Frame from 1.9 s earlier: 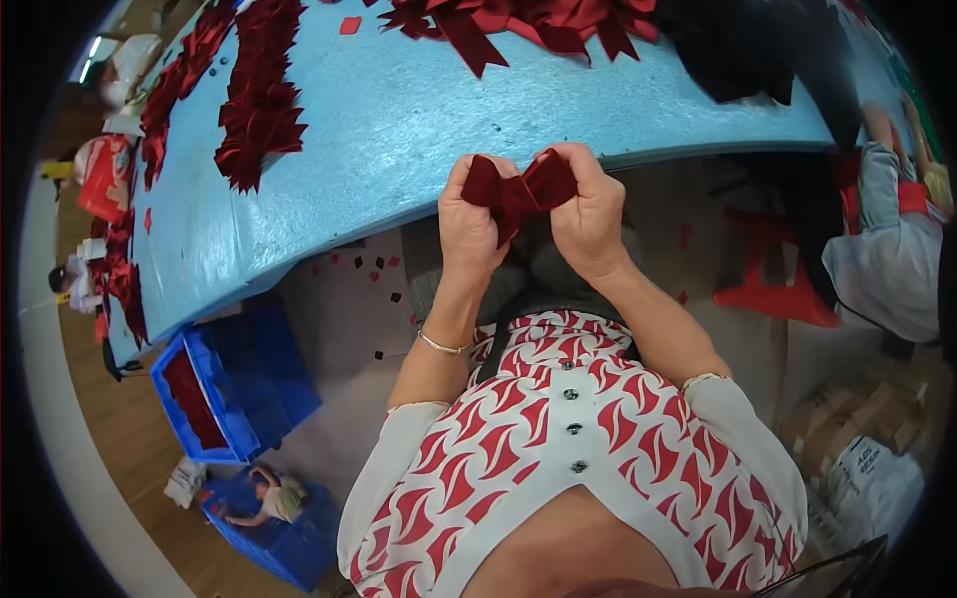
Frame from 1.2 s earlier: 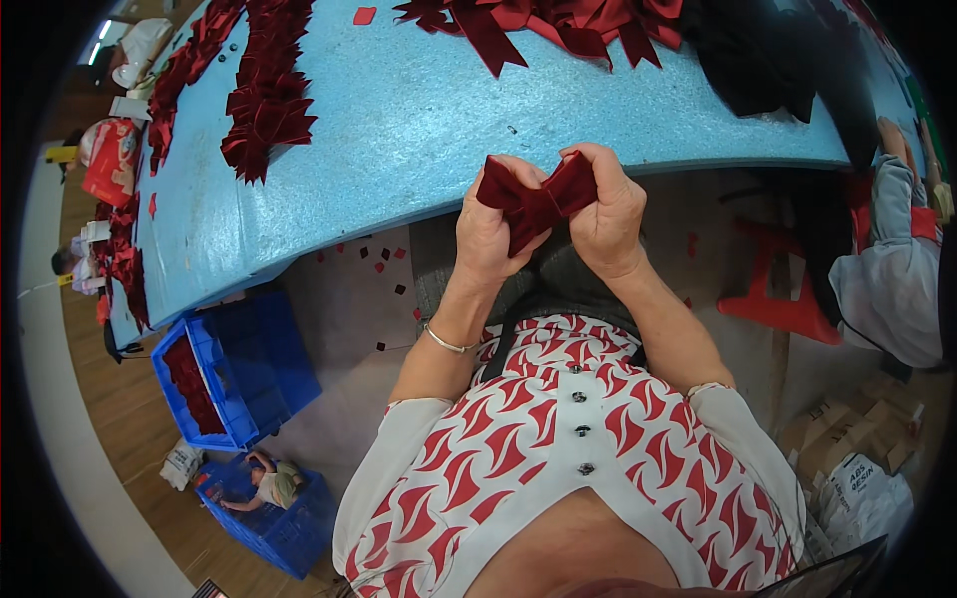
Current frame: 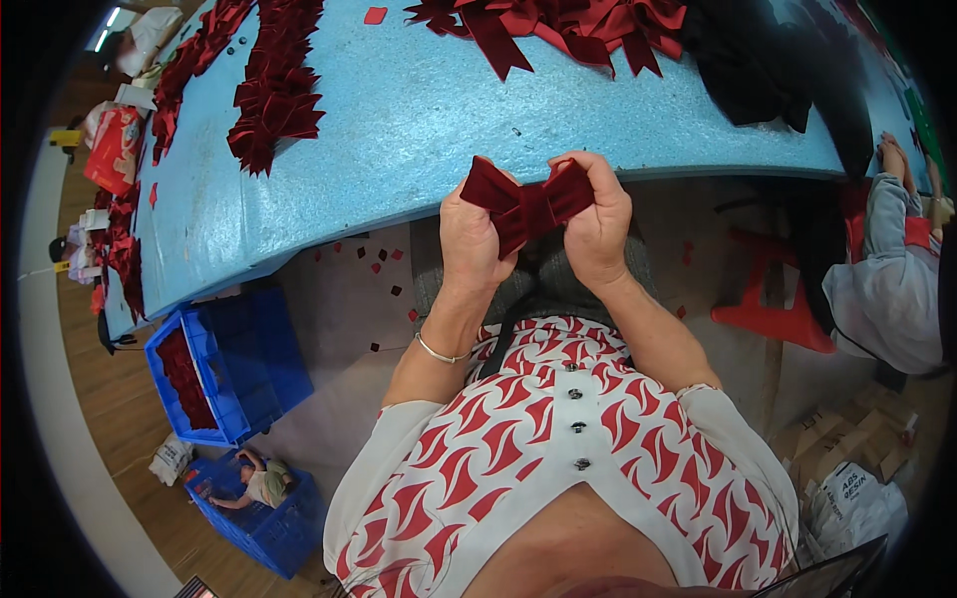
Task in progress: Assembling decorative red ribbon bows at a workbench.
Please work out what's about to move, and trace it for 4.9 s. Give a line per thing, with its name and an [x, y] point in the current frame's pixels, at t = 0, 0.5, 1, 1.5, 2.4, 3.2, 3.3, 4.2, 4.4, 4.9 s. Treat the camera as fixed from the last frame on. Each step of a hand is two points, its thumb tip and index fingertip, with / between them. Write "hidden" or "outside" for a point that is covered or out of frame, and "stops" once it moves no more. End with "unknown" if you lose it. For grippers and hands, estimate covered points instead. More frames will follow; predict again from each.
dark red velvet ribbon bow: [529, 203] [524, 201] [527, 200] [535, 203] [530, 200] [548, 205] [545, 203] [523, 178] [524, 173] [540, 179]
left hand: [482, 171]/[503, 182] [485, 180]/[499, 189] [474, 171]/[489, 187] [514, 180]/[536, 188] [501, 175]/[519, 191] [538, 190]/[546, 189] [536, 185]/[541, 184] [491, 159]/[506, 152] [490, 154]/[504, 149] [521, 156]/[533, 170]
right hand: [566, 189]/[555, 164] [570, 178]/[566, 158] [564, 180]/[558, 172] [556, 175]/[565, 163] [557, 186]/[551, 173] [564, 190]/[557, 197] [562, 187]/[553, 192] [555, 173]/[556, 173] [567, 164]/[563, 152] [585, 156]/[572, 138]

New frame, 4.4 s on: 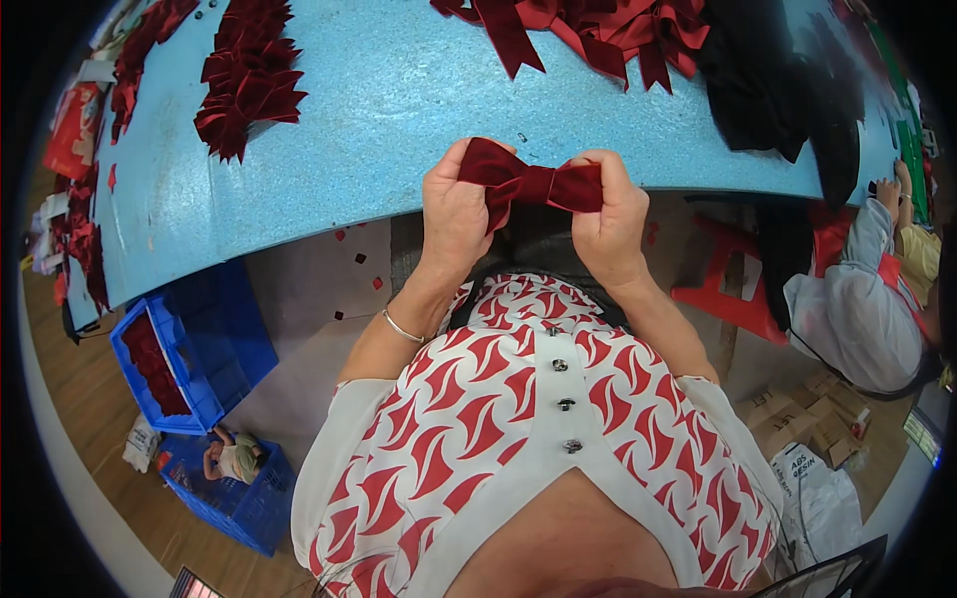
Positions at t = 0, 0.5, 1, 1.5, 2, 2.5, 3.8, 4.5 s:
dark red velvet ribbon bow: [531, 182] [547, 192] [537, 189] [525, 177] [527, 179] [537, 181] [542, 163] [545, 172]
left hand: [497, 158]/[513, 155] [531, 167]/[542, 183] [500, 144]/[523, 166] [475, 137]/[503, 162] [475, 139]/[490, 154] [485, 150]/[489, 166] [503, 141]/[510, 119] [522, 168]/[530, 142]
right hand: [575, 178]/[573, 166] [593, 172]/[584, 154] [584, 169]/[589, 153] [574, 162]/[570, 147] [571, 168]/[574, 157] [590, 168]/[588, 152] [585, 149]/[580, 141] [585, 145]/[580, 136]

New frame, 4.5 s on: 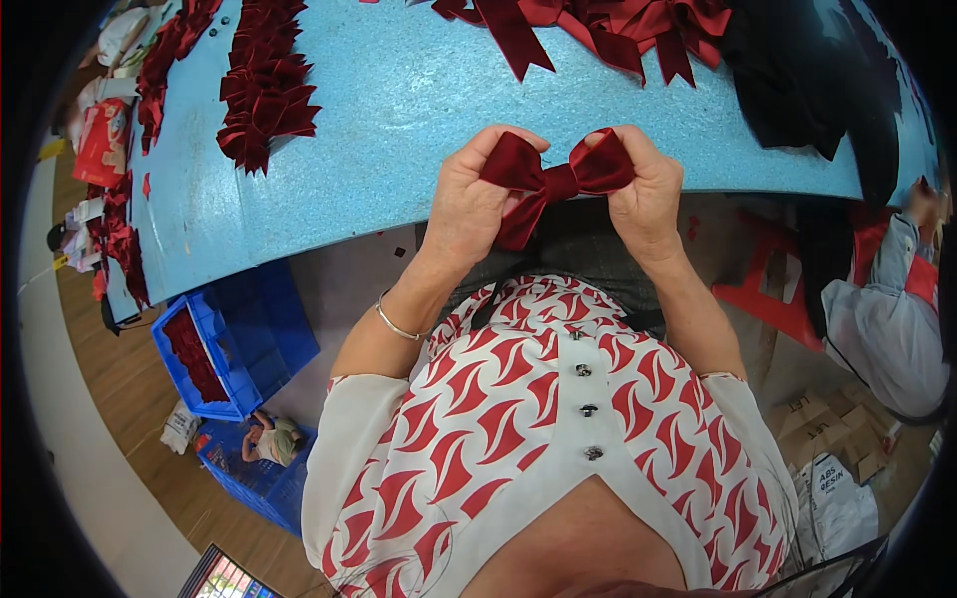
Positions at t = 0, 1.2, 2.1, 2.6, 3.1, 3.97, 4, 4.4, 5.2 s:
dark red velvet ribbon bow: [555, 181] [553, 165] [561, 202] [528, 199] [535, 200] [560, 192] [559, 193] [546, 189] [527, 203]
left hand: [530, 177]/[537, 150] [543, 173]/[553, 151] [533, 216]/[550, 167] [516, 194]/[511, 170] [530, 218]/[526, 173] [542, 200]/[538, 165] [542, 200]/[537, 164] [537, 194]/[541, 179] [511, 172]/[516, 168]
right hand: [594, 150]/[591, 141] [605, 189]/[592, 174] [603, 200]/[601, 173] [575, 202]/[575, 189] [563, 199]/[556, 189] [564, 200]/[575, 182] [565, 200]/[576, 182] [564, 200]/[568, 185] [587, 191]/[587, 151]

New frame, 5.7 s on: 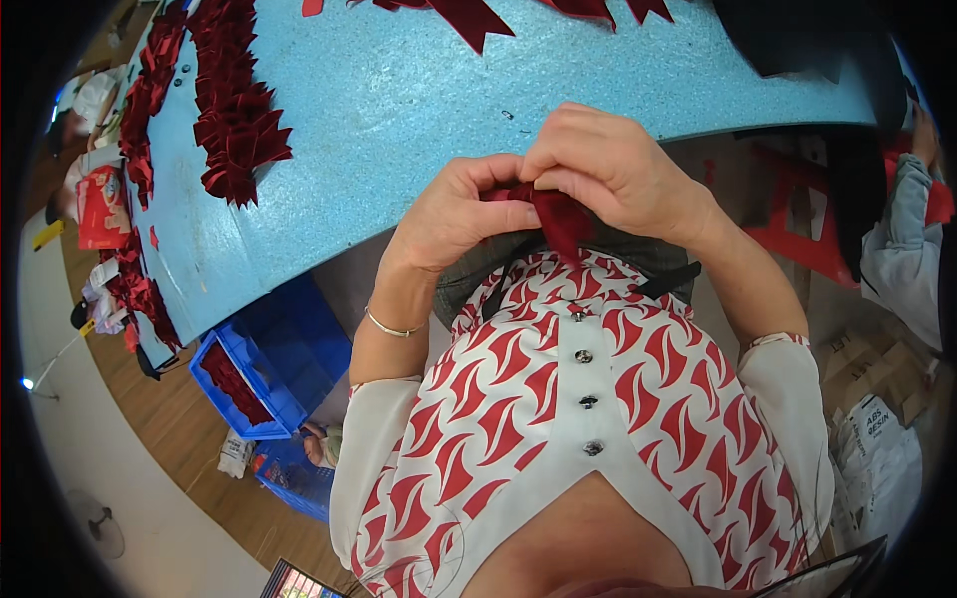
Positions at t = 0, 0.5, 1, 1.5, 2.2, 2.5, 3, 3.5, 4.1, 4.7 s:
dark red velvet ribbon bow: [547, 206] [550, 217] [541, 247] [553, 257] [544, 247] [538, 255] [552, 251] [552, 224] [569, 206] [598, 173]
left hand: [538, 209]/[551, 182] [540, 229]/[551, 197] [532, 241]/[536, 226] [533, 265]/[544, 259] [531, 259]/[531, 248] [530, 257]/[530, 247] [540, 258]/[556, 236] [542, 237]/[548, 219] [561, 226]/[554, 209] [574, 244]/[576, 198]
right hand: [556, 178]/[537, 169] [579, 204]/[557, 193] [575, 217]/[572, 215] [568, 229]/[575, 234] [572, 241]/[560, 234] [575, 232]/[565, 227] [552, 215]/[545, 210] [584, 198]/[571, 154] [623, 184]/[616, 164] [600, 200]/[579, 178]

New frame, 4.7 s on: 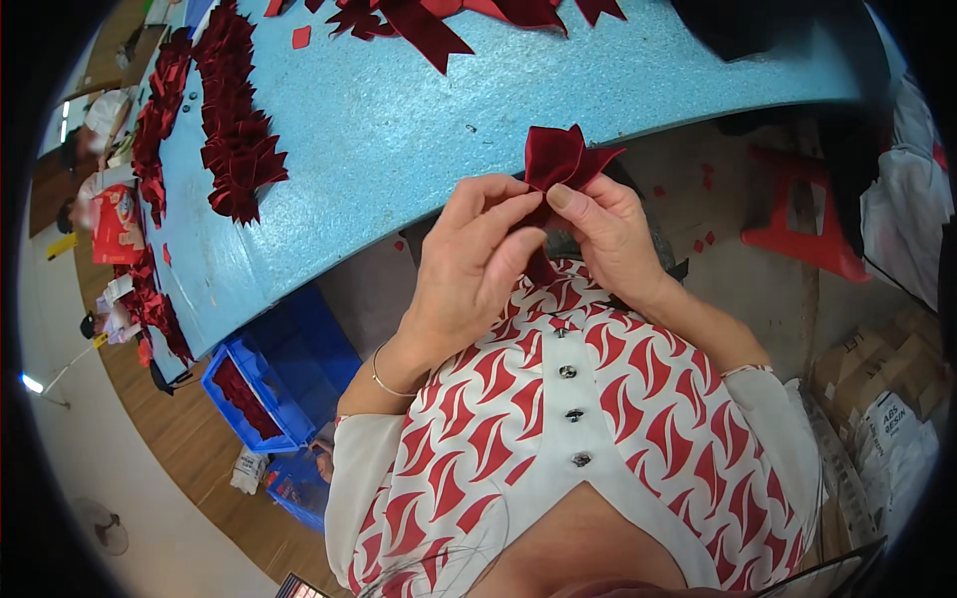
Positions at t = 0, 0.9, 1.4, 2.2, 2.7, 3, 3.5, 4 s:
dark red velvet ribbon bow: [553, 172] [528, 189] [551, 209] [538, 205] [534, 228] [543, 230] [540, 228] [541, 218]
left hand: [532, 242]/[529, 197] [511, 176]/[517, 154] [551, 211]/[546, 181] [531, 207]/[540, 201] [538, 226]/[547, 219] [531, 244]/[545, 226] [535, 254]/[549, 240] [539, 230]/[548, 221]
right hand: [558, 199]/[540, 180] [581, 185]/[567, 167] [574, 187]/[565, 185] [592, 184]/[585, 153] [569, 210]/[574, 193] [567, 211]/[571, 209] [552, 198]/[543, 198] [554, 184]/[545, 184]

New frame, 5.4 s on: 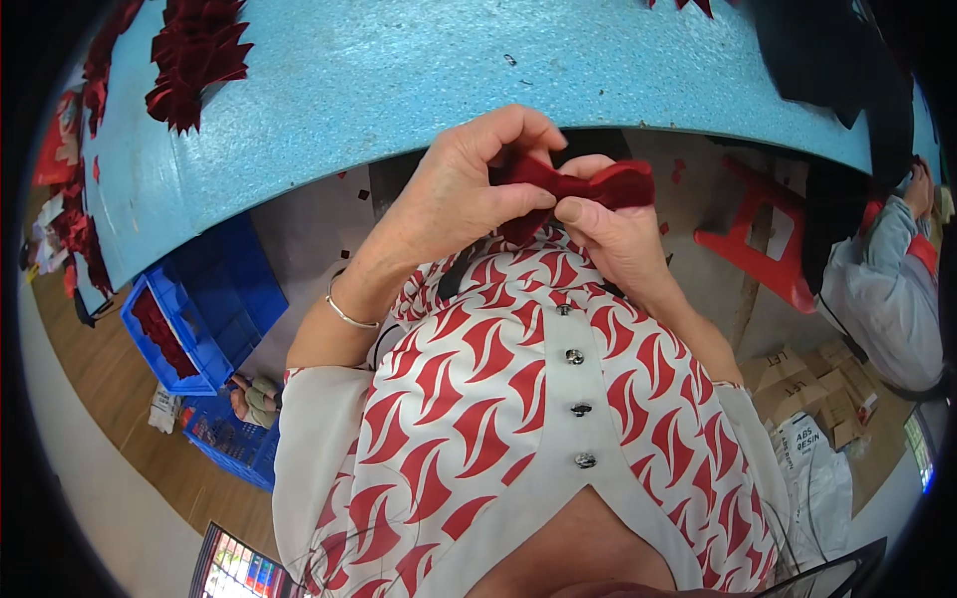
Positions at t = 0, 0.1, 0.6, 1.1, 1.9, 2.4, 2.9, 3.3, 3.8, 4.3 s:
dark red velvet ribbon bow: [571, 187] [563, 184] [547, 185] [554, 176] [552, 175] [547, 168] [547, 166] [546, 172] [566, 168] [569, 177]
left hand: [554, 182]/[552, 153] [526, 161]/[524, 131] [521, 154]/[530, 146] [527, 148]/[533, 140] [527, 161]/[543, 135] [500, 164]/[520, 138] [504, 157]/[521, 136] [522, 168]/[532, 152] [553, 143]/[552, 140] [561, 144]/[554, 138]
right hand: [564, 198]/[560, 182] [567, 200]/[566, 180] [548, 202]/[548, 182] [565, 181]/[560, 173] [562, 187]/[558, 184] [559, 183]/[560, 163] [560, 182]/[562, 161] [556, 186]/[558, 164] [573, 186]/[575, 170] [545, 195]/[552, 173]

